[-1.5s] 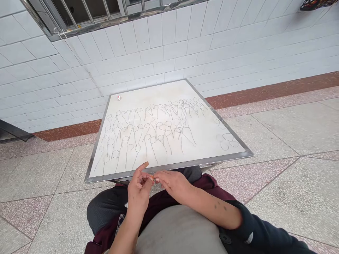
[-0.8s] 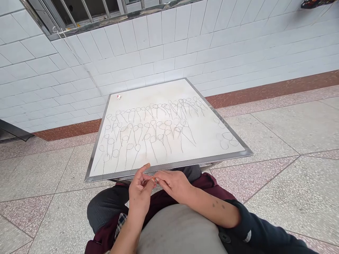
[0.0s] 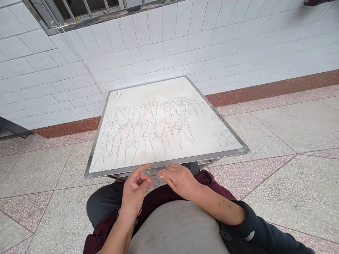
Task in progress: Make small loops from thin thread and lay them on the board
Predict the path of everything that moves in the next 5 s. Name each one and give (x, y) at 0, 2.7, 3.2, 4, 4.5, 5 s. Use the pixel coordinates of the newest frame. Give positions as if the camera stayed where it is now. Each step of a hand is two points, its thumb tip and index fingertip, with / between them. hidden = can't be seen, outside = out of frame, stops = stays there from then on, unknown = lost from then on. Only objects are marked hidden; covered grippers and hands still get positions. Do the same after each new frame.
thin thread loop: (222, 142) hidden (217, 140) (168, 152) (155, 156) (165, 139)
right hand: (163, 176)/(161, 178) (215, 139)/(215, 138) (218, 142)/(218, 143) (173, 150)/(169, 153) (164, 156)/(160, 160) (170, 137)/(165, 140)

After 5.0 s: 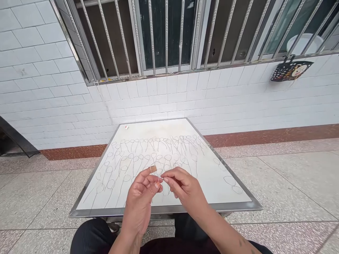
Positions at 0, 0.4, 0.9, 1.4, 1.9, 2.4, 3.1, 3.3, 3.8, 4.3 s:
thin thread loop: (161, 180) (165, 191) (152, 201) (145, 202) (145, 209) (144, 214) (139, 209) (133, 203) stops
left hand: (158, 182)/(155, 169) (162, 191)/(159, 176) (148, 199)/(147, 185) (141, 198)/(141, 186) (137, 198)/(139, 185) (142, 203)/(139, 188) (127, 199)/(120, 186) (129, 198)/(123, 185) stops
right hand: (166, 178)/(161, 180) (169, 189)/(165, 187) (154, 199)/(156, 202) (146, 199)/(149, 201) (148, 200)/(150, 203) (146, 207)/(147, 209) (153, 206)/(154, 207) (150, 213)/(151, 205) (149, 217)/(139, 212) (148, 222)/(136, 214)

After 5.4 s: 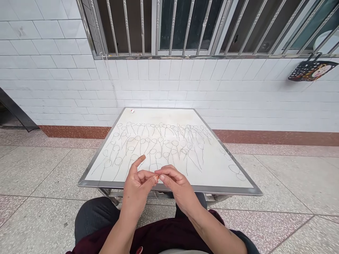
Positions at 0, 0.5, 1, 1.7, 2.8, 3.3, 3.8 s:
thin thread loop: (158, 177) (161, 177) (160, 180) (168, 184) (171, 185) (169, 175) (169, 178)
left hand: (158, 173)/(145, 156) (160, 176)/(151, 161) (159, 176)/(155, 163) (166, 190)/(166, 176) (171, 196)/(170, 180) (159, 179)/(154, 167) (170, 177)/(165, 163)
right hand: (159, 176)/(156, 173) (164, 172)/(161, 173) (162, 173)/(161, 175) (170, 171)/(170, 175) (174, 168)/(173, 172) (177, 168)/(175, 171) (173, 173)/(171, 175)

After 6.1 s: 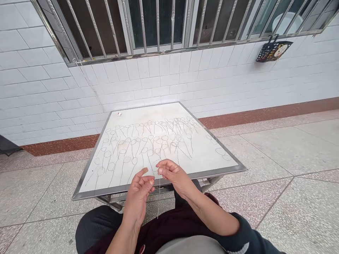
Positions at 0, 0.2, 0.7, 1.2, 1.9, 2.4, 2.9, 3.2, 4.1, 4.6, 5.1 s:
thin thread loop: (159, 186) (157, 184) (150, 183) (146, 181) (152, 174) (179, 157) (202, 139) (201, 138) (195, 139) stops
thin thread loop: (220, 151) (220, 151) (220, 151) (220, 151) (220, 151) (220, 151) (220, 151) (220, 151) (217, 149) (169, 166) (158, 174)
left hand: (152, 180)/(147, 171) (156, 177)/(148, 166) (148, 175)/(139, 165) (145, 173)/(138, 165) (150, 169)/(141, 161) (163, 167)/(157, 159) (152, 177)/(148, 173) (152, 179)/(147, 175) (149, 181)/(145, 177) (162, 170)/(158, 163) (153, 173)/(149, 164)
right hand: (159, 169)/(159, 167) (155, 173)/(160, 168) (151, 180)/(153, 177) (148, 185)/(150, 187) (154, 182)/(154, 182) (177, 162)/(176, 164) (198, 146)/(199, 148) (199, 146)/(198, 147) (216, 151)/(217, 153) (175, 162)/(175, 165) (166, 170)/(162, 175)

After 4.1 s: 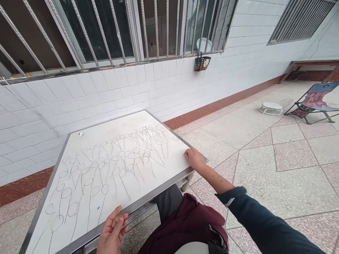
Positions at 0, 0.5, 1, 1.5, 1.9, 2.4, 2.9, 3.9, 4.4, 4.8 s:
thin thread loop: (184, 152) (139, 192) (127, 208) (132, 207) (130, 203) (128, 203) (128, 200) (129, 204) (132, 207) (129, 206)
left hand: (124, 214)/(120, 208) (134, 199)/(129, 189) (122, 207)/(117, 195) (128, 212)/(123, 198) (128, 213)/(123, 200) (126, 213)/(124, 202) (123, 213)/(120, 203) (130, 209)/(124, 198) stops
right hand: (184, 154)/(185, 156) (144, 185)/(146, 187) (135, 201)/(133, 207) (134, 203)/(134, 205) (133, 203)/(132, 205) (132, 209)/(132, 209) (132, 209)/(133, 206) (132, 216)/(131, 214) (136, 202)/(136, 207) (134, 210)/(135, 211)

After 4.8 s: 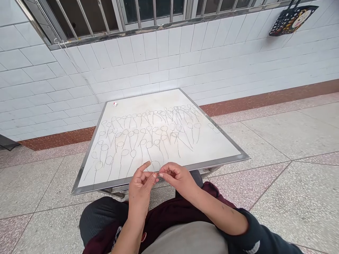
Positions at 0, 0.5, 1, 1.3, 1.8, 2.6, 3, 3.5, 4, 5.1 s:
thin thread loop: (157, 169) (153, 167) (150, 162) (146, 159) (144, 159) (144, 159) (141, 159) (140, 160) (139, 163) (150, 178)
left hand: (156, 172)/(150, 163) (153, 172)/(146, 160) (150, 165)/(143, 153) (146, 161)/(140, 151) (145, 161)/(140, 152) (145, 161)/(139, 153) (140, 160)/(134, 152) (139, 162)/(133, 153) (138, 165)/(129, 152) (147, 174)/(139, 159)
right hand: (160, 174)/(161, 175) (163, 175)/(158, 174) (162, 177)/(158, 170) (159, 177)/(156, 175) (159, 182)/(153, 178) (151, 177)/(146, 173) (154, 182)/(146, 177) (154, 186)/(147, 176) (156, 186)/(144, 170) (147, 172)/(147, 171)

